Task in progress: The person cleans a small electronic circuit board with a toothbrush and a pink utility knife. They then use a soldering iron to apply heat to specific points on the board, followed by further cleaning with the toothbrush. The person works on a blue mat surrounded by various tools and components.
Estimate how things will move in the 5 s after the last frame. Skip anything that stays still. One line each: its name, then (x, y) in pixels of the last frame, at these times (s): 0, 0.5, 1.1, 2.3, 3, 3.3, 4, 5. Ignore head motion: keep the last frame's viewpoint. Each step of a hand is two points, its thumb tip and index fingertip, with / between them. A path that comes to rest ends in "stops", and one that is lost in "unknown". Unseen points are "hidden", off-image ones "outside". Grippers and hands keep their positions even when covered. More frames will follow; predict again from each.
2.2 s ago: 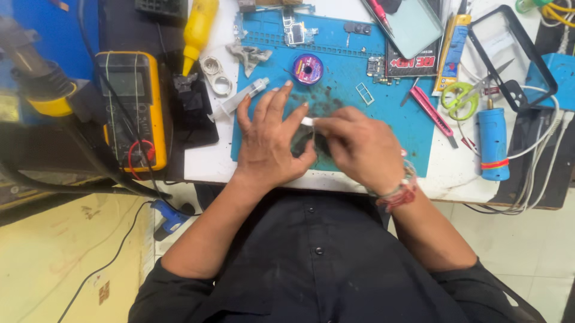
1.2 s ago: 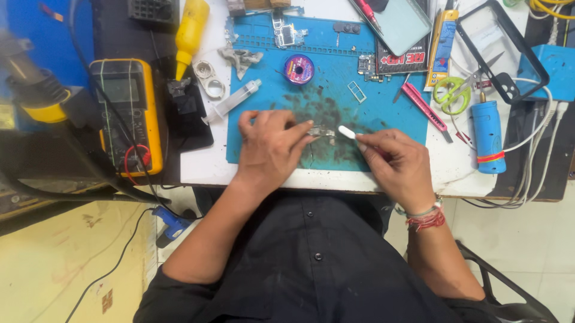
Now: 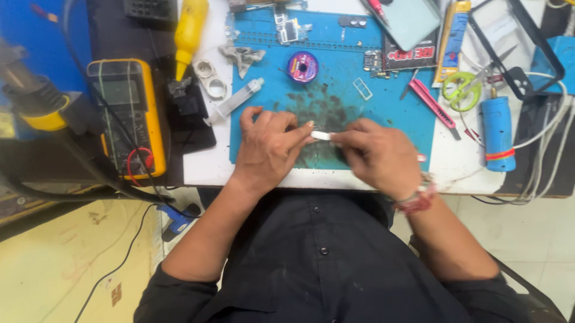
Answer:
white and red toothbrush: (325, 136) (348, 137) (345, 136) (344, 137) (376, 110) (374, 121) (321, 139) (335, 145)
left hand: (311, 139)/(313, 126) (312, 141)/(312, 126) (311, 141)/(310, 125) (309, 141)/(311, 128) (311, 143)/(309, 125) (324, 158)/(315, 123) stops
right hand: (345, 149)/(336, 142) (364, 145)/(354, 138) (361, 144)/(352, 137) (358, 144)/(350, 137) (386, 120)/(386, 111) (383, 129)/(385, 121) (330, 148)/(331, 141) (344, 152)/(343, 145)

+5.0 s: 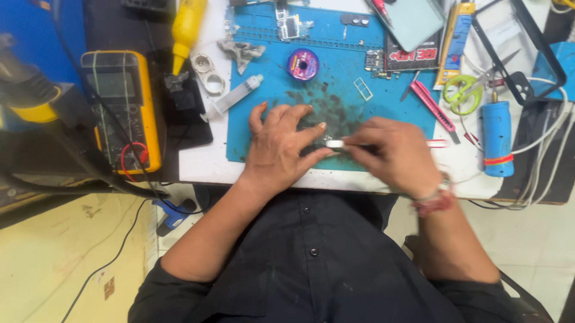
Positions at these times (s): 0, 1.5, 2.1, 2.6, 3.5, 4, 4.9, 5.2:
white and red toothbrush: (340, 144) (331, 141) (331, 146) (335, 143) (333, 136) (331, 136) (461, 80) (461, 80)
small narrow circuit board: (324, 141) hidden hidden hidden (327, 143) (322, 135) (312, 122) (317, 121)
left hand: (329, 155)/(322, 127) (329, 155)/(321, 129) (330, 155)/(323, 129) (330, 154)/(323, 128) (330, 152)/(322, 126) (330, 153)/(322, 126) (309, 142)/(321, 118) (312, 136)/(317, 115)
right hand: (348, 151)/(347, 144) (339, 146)/(341, 141) (339, 152)/(343, 145) (335, 147)/(344, 144) (342, 143)/(343, 137) (339, 138)/(340, 137) (373, 115)/(383, 105) (371, 110)/(377, 100)

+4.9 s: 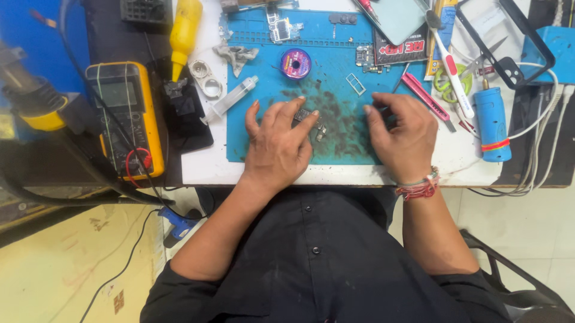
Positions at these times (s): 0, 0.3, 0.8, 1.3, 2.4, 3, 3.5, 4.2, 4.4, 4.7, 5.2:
pink utility knife: (426, 98) (426, 98) (426, 98) (426, 98) (419, 88) (386, 132) (374, 131) stops
left hand: (305, 139)/(315, 115) (308, 133)/(312, 112) (307, 136)/(309, 126) (312, 137)/(310, 130) (313, 137)/(310, 125) (317, 139)/(307, 115) (317, 142)/(311, 119) stops
right hand: (367, 109)/(375, 98) (364, 104)/(369, 94) (362, 99)/(368, 97) (355, 94)/(366, 91) (419, 104)/(429, 93) (351, 125)/(353, 117) (337, 123)/(339, 118) stops

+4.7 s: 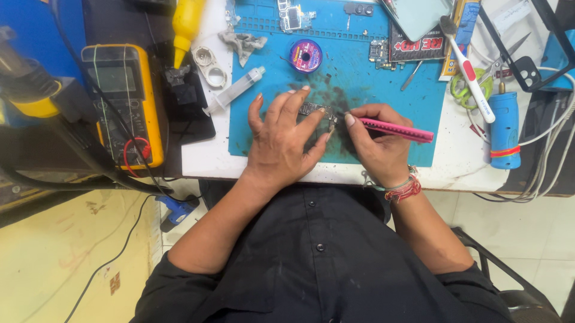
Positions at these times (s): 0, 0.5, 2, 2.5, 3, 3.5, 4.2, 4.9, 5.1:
pink utility knife: (390, 128) (385, 128) (391, 124) (404, 122) (396, 122) (397, 125) (394, 122) (405, 133) (379, 139)
clear plastic syringe: (236, 90) (236, 90) (239, 90) (303, 113) (305, 118) (305, 118) (304, 118) (241, 68) (241, 68)
left hand: (326, 137)/(320, 112) (325, 135)/(321, 113) (245, 100)/(230, 82) (299, 123)/(293, 107) (298, 126)/(293, 110) (296, 126)/(292, 110) (294, 127)/(291, 111) (266, 91)/(244, 64) (319, 129)/(310, 103)
right hand: (350, 117)/(354, 114) (347, 118)/(351, 118) (355, 112)/(359, 101) (370, 115)/(367, 106) (359, 114)/(357, 105) (357, 115)/(356, 108) (356, 114)/(354, 107) (372, 147)/(383, 100) (407, 175)/(384, 109)

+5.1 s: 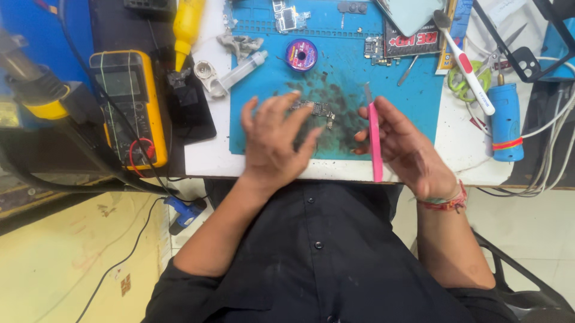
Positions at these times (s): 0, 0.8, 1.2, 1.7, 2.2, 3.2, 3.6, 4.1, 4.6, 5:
pink utility knife: (374, 136) (339, 118) stops
left hand: (318, 130)/(308, 104) (326, 135)/(317, 113) stops
right hand: (403, 173)/(381, 108) (346, 127)/(345, 118) stops

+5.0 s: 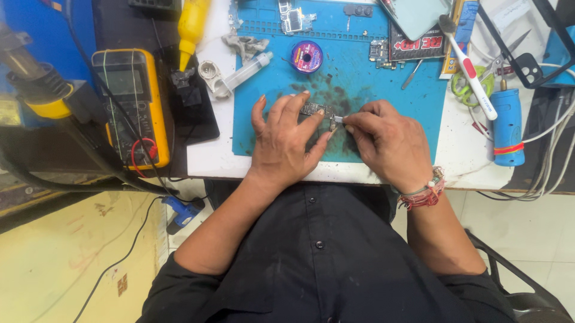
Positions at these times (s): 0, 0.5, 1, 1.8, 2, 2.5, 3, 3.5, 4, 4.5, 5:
pink utility knife: (341, 119) (347, 116) (345, 119) (344, 118) (343, 119) (343, 116) (346, 113) (415, 126) stops
right hand: (350, 129)/(349, 123) (356, 126)/(354, 120) (353, 131)/(351, 122) (351, 128)/(348, 119) (351, 128)/(348, 119) (351, 126)/(348, 118) (355, 121)/(353, 115) (346, 116)/(346, 111) stops

